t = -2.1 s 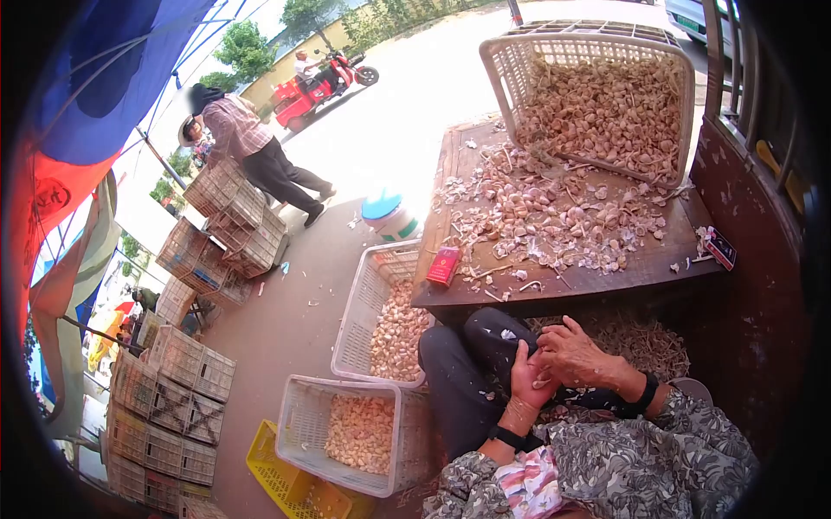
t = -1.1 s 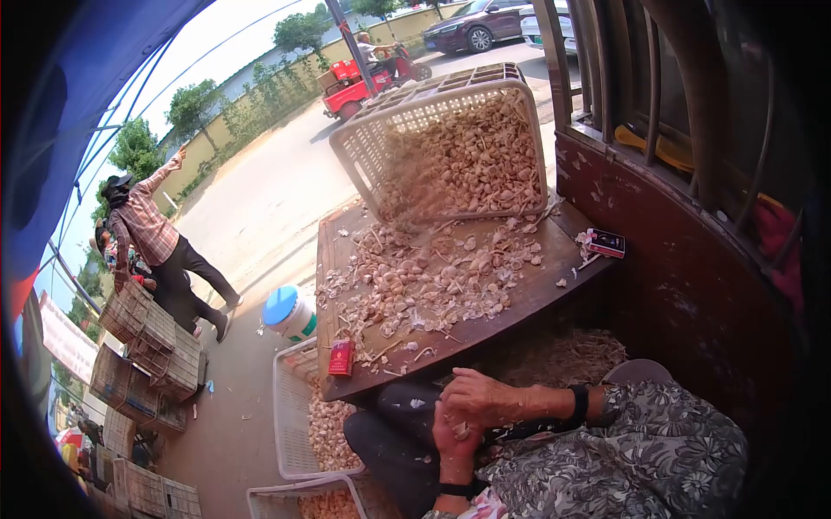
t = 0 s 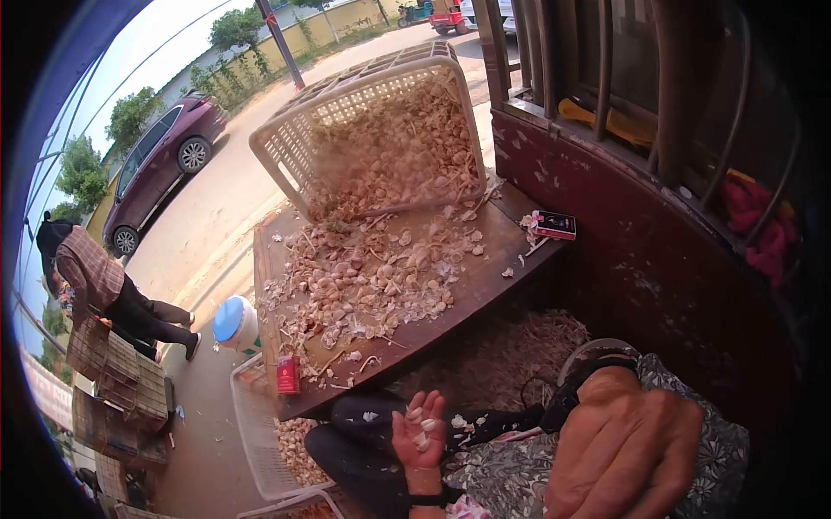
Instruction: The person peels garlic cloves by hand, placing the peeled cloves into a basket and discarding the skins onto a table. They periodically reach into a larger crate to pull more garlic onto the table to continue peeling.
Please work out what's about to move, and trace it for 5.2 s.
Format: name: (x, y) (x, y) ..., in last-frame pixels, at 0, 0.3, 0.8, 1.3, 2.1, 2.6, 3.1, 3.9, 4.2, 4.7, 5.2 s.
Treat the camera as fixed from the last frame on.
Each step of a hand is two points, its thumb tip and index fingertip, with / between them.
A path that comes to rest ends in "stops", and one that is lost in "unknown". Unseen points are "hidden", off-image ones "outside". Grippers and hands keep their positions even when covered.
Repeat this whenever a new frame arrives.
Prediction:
left hand: (391, 412)/(418, 395) (393, 411)/(420, 392) (399, 403)/(423, 387) (409, 401)/(425, 396) (409, 403)/(426, 398) (409, 402)/(427, 398) (408, 403)/(425, 399) (408, 405)/(426, 399) (407, 405)/(423, 401) (405, 405)/(421, 405) (404, 411)/(424, 403)
right hand: outside (592, 503)/(589, 501) (437, 395)/(428, 383) (432, 247)/(436, 243) (413, 260)/(414, 254) (386, 250)/(388, 246) (387, 229)/(389, 233) (435, 292)/(432, 279) (417, 271)/(420, 275) (255, 389)/(251, 396) (309, 438)/(293, 422)

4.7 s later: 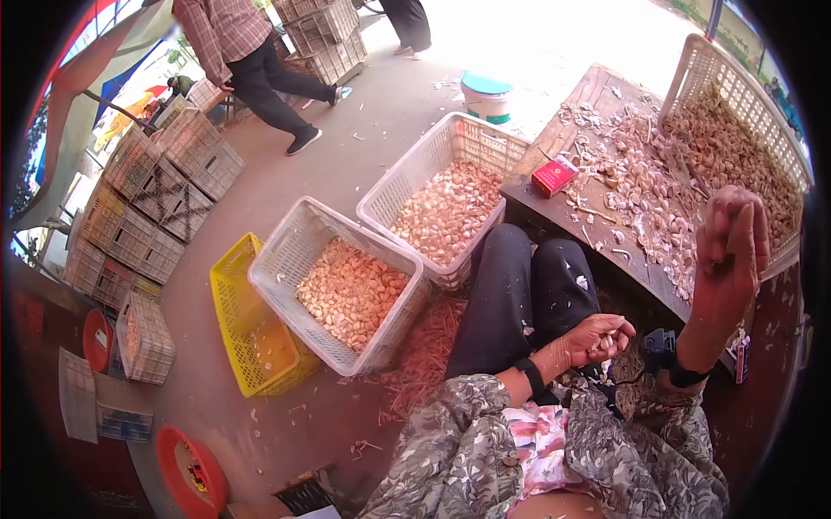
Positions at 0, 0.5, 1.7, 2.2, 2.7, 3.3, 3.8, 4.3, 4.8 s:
small garlic bulb: hidden hidden hidden hidden (731, 269) (767, 385) hidden hidden hidden
right hand: (744, 216)/(727, 208) (592, 253)/(600, 226) (727, 245)/(727, 239) (725, 265)/(723, 259) (738, 264)/(730, 252) (759, 408)/(775, 362) unknown

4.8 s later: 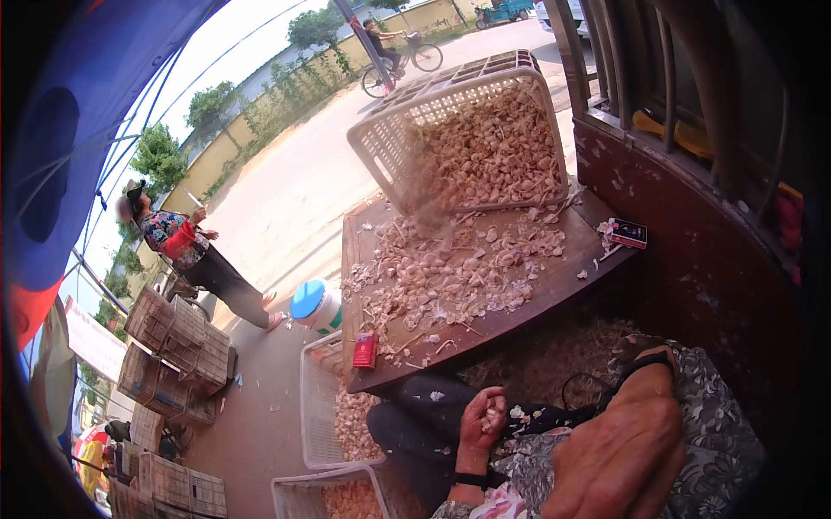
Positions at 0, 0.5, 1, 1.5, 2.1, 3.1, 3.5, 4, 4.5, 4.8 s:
handful of garlic cloves: (491, 418) (491, 416) (486, 417) (499, 416) (490, 420) (483, 416) (481, 414) (476, 406) stops
small garlic bulb: hidden hidden (512, 378) (501, 395) (494, 398) (487, 398) (474, 392) hidden hidden hidden
left hand: (480, 394)/(499, 389) (480, 398)/(498, 392) (472, 394)/(493, 386) (496, 393)/(499, 384) (488, 393)/(491, 394) (480, 389)/(486, 391) (460, 389)/(475, 384) stops
right hand: outside outside (518, 381)/(503, 372) (508, 402)/(503, 389) (498, 402)/(501, 390) (486, 401)/(490, 390) (477, 390)/(481, 379) (520, 261)/(518, 257) (503, 260)/(504, 256) (486, 273)/(485, 268)

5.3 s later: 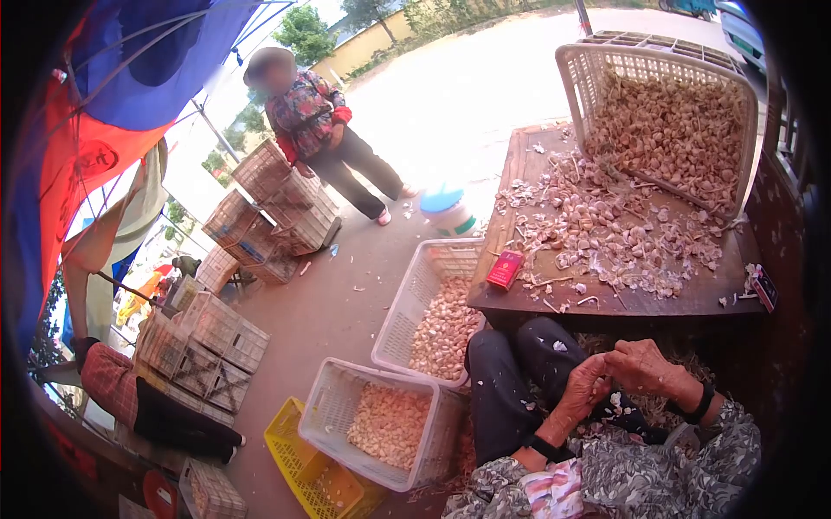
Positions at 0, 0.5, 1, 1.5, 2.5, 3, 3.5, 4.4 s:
handful of garlic cloves: (601, 385) hidden hidden hidden (590, 396) (589, 402) (595, 402) hidden
left hand: (597, 358)/(610, 359) (605, 366)/(613, 369) (596, 363)/(607, 368) (592, 365)/(602, 367) (584, 364)/(597, 378) (589, 363)/(594, 379) (602, 370)/(611, 379) (602, 375)/(604, 386)
right hand: (615, 374)/(609, 365) (614, 382)/(619, 374) (602, 377)/(610, 372) (597, 368)/(603, 370) (628, 374)/(624, 354) (600, 382)/(601, 371) (608, 385)/(618, 370) (607, 386)/(609, 383)

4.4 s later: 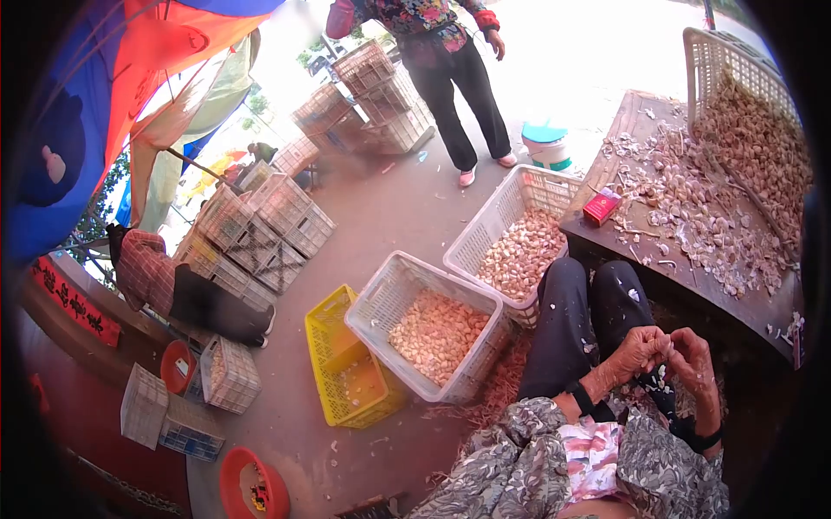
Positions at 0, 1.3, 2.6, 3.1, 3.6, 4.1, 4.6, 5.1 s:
handful of garlic cloves: hidden (647, 363) (648, 347) (653, 335) (654, 330) (656, 331) (653, 332) hidden
garlic clove: (667, 344) (665, 344) (674, 315) hidden hidden hidden hidden hidden
left hand: (666, 335)/(663, 349) (664, 336)/(661, 343) (654, 329)/(658, 333) (655, 309)/(663, 327) stops
right hand: (669, 346)/(669, 345) (664, 349)/(667, 343) (686, 313)/(685, 308) (746, 223)/(746, 220) (725, 201)/(728, 201) (715, 210)/(716, 206) (712, 219)/(713, 209) (739, 182)/(734, 188)

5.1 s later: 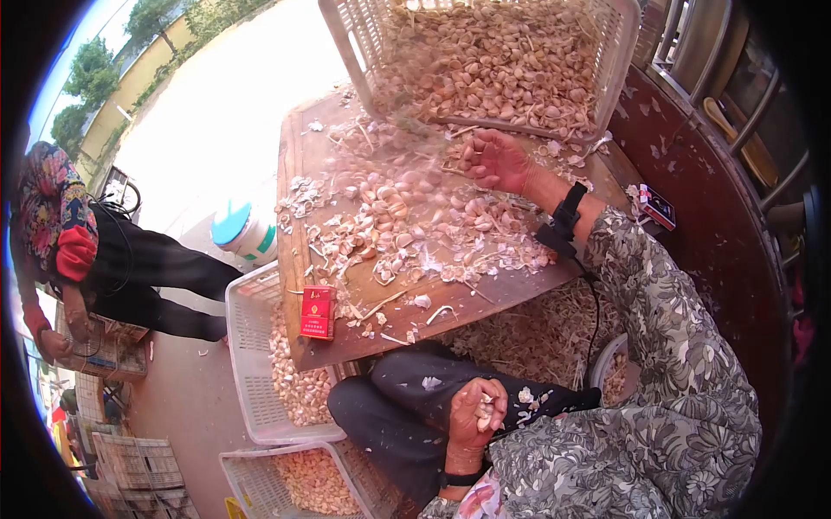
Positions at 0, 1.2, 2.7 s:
handful of unpeeled garlic cloves: (465, 156) (436, 178) (543, 161)
right hand: (473, 137)/(469, 151) (447, 204)/(438, 187) (535, 145)/(539, 156)

